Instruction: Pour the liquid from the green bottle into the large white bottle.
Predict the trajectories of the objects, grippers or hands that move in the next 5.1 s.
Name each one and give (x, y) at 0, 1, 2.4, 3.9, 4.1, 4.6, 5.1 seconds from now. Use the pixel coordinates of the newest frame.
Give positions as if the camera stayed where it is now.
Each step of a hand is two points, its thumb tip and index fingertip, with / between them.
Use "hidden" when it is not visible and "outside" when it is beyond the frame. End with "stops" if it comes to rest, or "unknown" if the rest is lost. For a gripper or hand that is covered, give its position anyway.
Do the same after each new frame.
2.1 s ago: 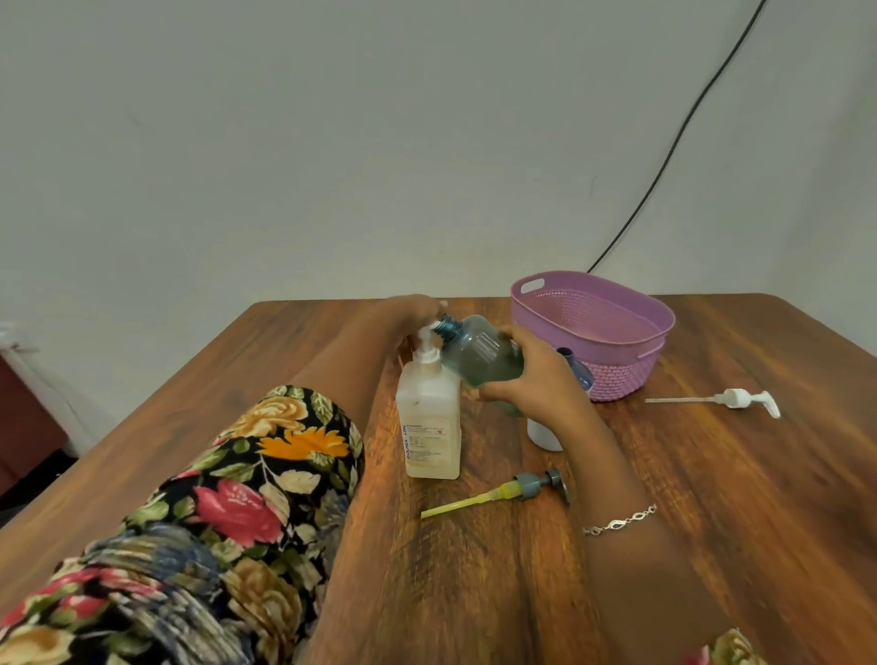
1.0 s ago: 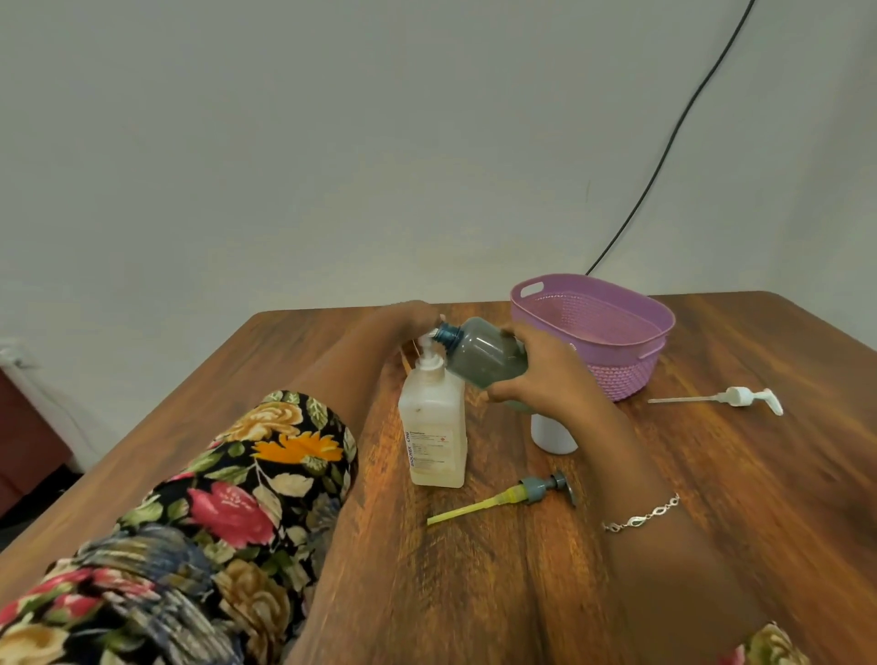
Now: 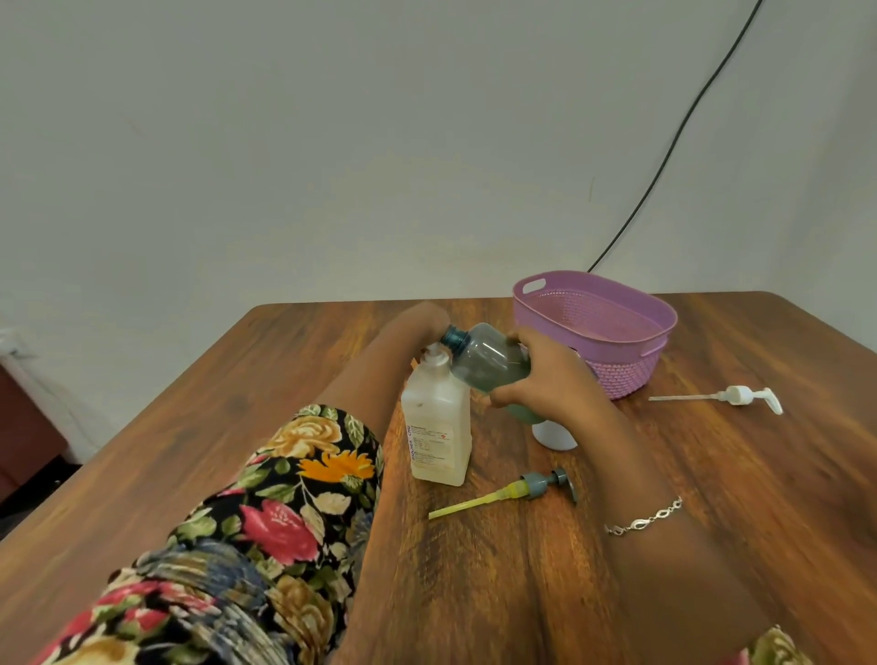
left hand: (434, 348)/(438, 361) (456, 322)/(443, 346) (440, 336)/(437, 348) (464, 294)/(439, 341) (449, 318)/(440, 337) (458, 305)/(441, 338) (466, 299)/(447, 339)

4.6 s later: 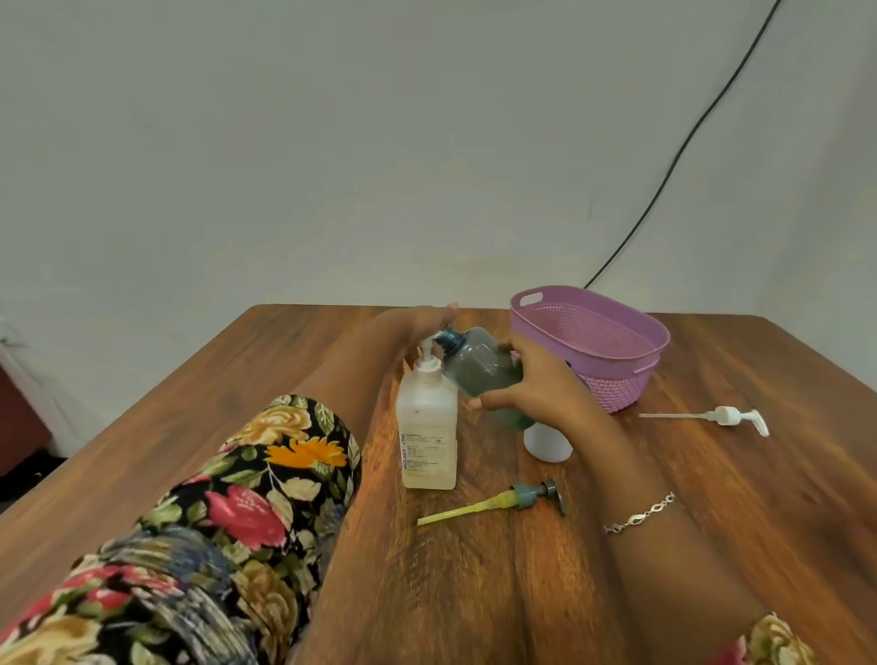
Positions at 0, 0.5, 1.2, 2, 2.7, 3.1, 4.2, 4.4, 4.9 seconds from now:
left hand: (457, 314)/(438, 345) (465, 308)/(444, 347) (462, 304)/(437, 347) (453, 335)/(434, 342) (450, 329)/(440, 341) (461, 318)/(435, 342) (446, 312)/(427, 346) (453, 302)/(426, 341) (456, 300)/(427, 338)

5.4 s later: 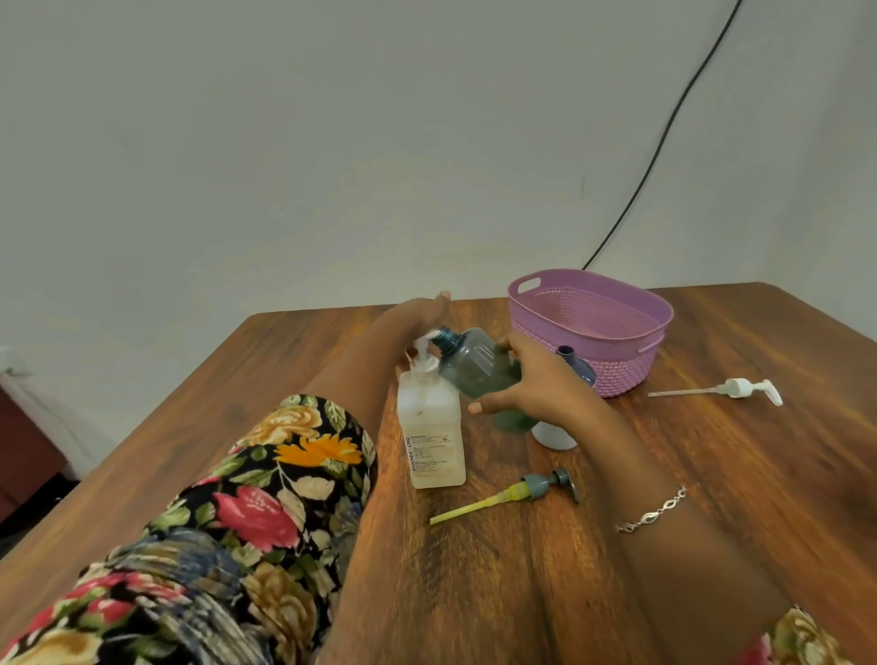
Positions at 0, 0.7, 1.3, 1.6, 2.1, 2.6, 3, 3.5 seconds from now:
left hand: (446, 291)/(425, 333) (454, 300)/(427, 338) (453, 297)/(424, 334) (440, 296)/(426, 346) (433, 312)/(430, 345) (436, 296)/(429, 342) (453, 302)/(436, 329) (452, 313)/(435, 332)

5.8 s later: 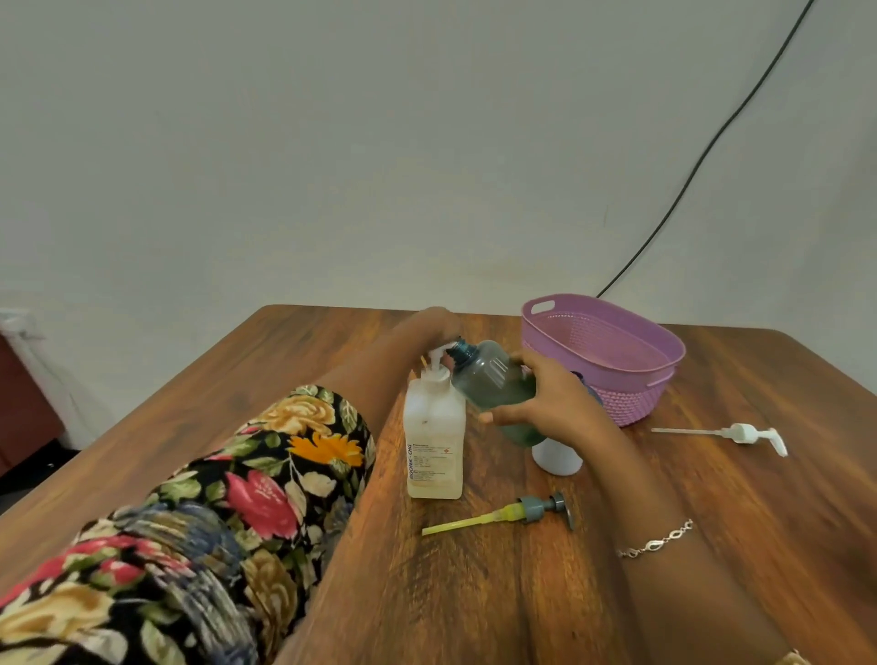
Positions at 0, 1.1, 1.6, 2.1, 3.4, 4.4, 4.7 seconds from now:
left hand: (445, 363)/(441, 349) (443, 343)/(439, 359) (441, 345)/(440, 365) (445, 343)/(438, 361) (469, 303)/(438, 336) (463, 315)/(437, 341) (469, 294)/(434, 330)

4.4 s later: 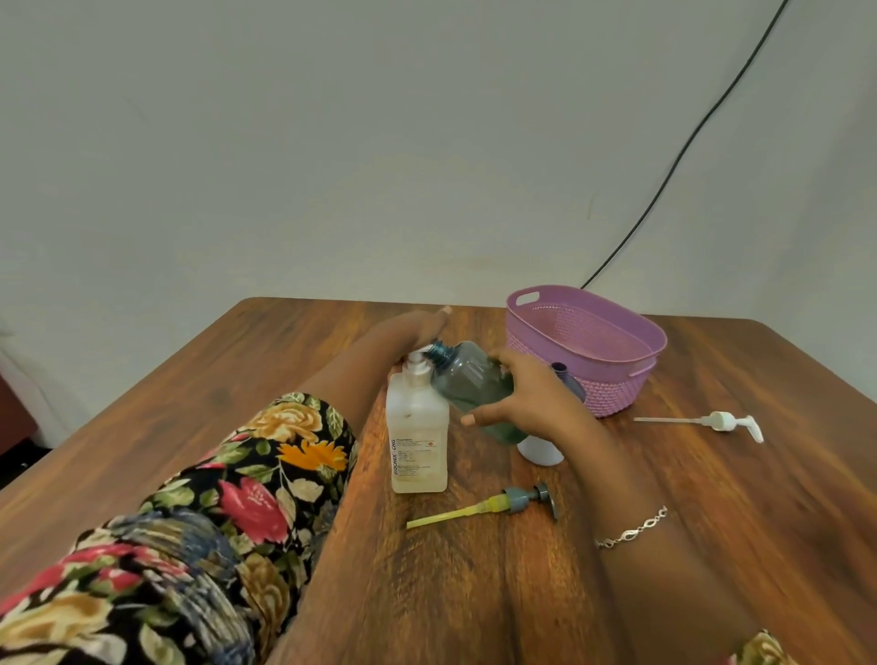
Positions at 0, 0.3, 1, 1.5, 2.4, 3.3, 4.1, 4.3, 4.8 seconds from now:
left hand: (451, 307)/(425, 333) (458, 285)/(423, 323) (461, 308)/(424, 340) (460, 298)/(426, 335) (466, 308)/(434, 333) (459, 305)/(426, 336) (454, 309)/(427, 334) (463, 298)/(430, 332) (462, 297)/(428, 331)

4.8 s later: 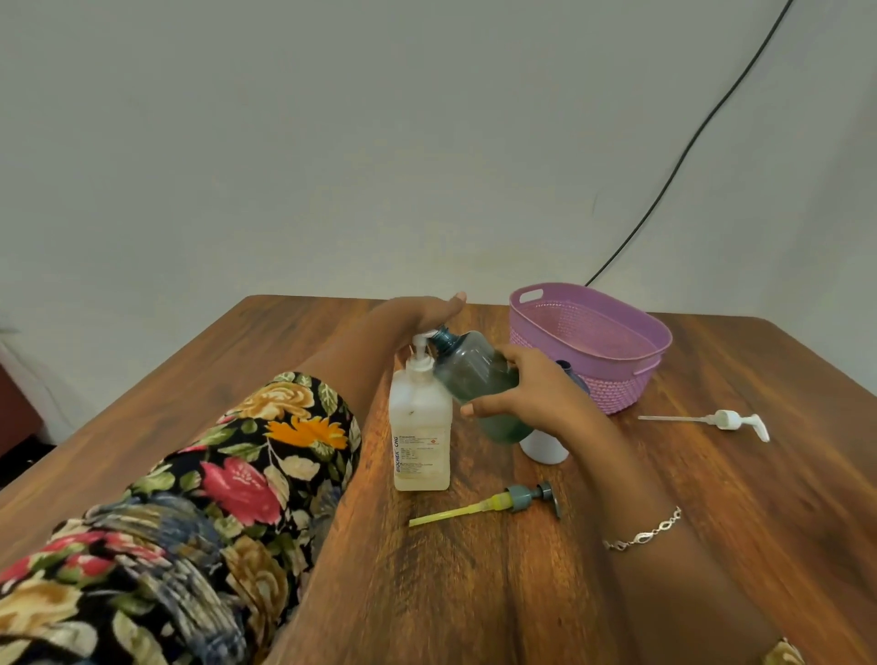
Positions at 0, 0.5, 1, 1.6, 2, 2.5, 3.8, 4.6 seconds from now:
left hand: (468, 296)/(433, 331) (463, 295)/(433, 329) (463, 297)/(435, 326) (464, 297)/(436, 326) (450, 308)/(430, 329) (435, 306)/(420, 321) (459, 299)/(434, 332) (452, 296)/(427, 325)

